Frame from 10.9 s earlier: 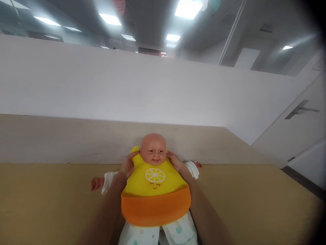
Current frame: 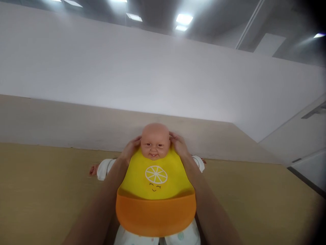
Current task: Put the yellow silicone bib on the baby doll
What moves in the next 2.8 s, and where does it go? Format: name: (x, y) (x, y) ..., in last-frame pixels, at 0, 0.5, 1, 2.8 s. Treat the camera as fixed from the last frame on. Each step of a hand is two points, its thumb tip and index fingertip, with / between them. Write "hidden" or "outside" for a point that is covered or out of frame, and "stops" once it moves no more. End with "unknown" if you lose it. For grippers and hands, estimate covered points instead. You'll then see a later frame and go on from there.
yellow silicone bib with orange pocket: (155, 187) (154, 182) (156, 179) (160, 194)
baby doll in white pajamas: (155, 201) (155, 198) (156, 193) (159, 219)
left hand: (146, 141)/(150, 136) (146, 140)/(150, 137) (144, 139)/(148, 139) outside/(113, 225)
right hand: (170, 139)/(162, 133) (166, 143)/(160, 138) (164, 143)/(156, 144) outside/(197, 222)

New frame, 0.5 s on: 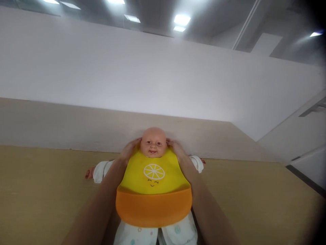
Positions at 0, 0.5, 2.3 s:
yellow silicone bib with orange pocket: (153, 182) (155, 179) (159, 194)
baby doll in white pajamas: (154, 199) (156, 194) (157, 218)
left hand: (145, 141)/(148, 138) (143, 140)/(147, 140) outside/(112, 226)
right hand: (165, 144)/(159, 139) (163, 143)/(155, 144) outside/(195, 221)

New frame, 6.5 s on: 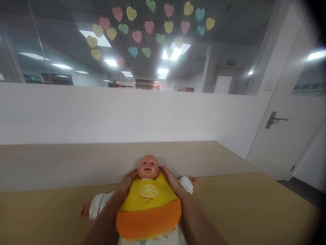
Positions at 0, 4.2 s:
yellow silicone bib with orange pocket: (148, 200) outside
baby doll in white pajamas: (149, 215) outside
left hand: (140, 177)/(141, 170) (125, 244)/(129, 216)

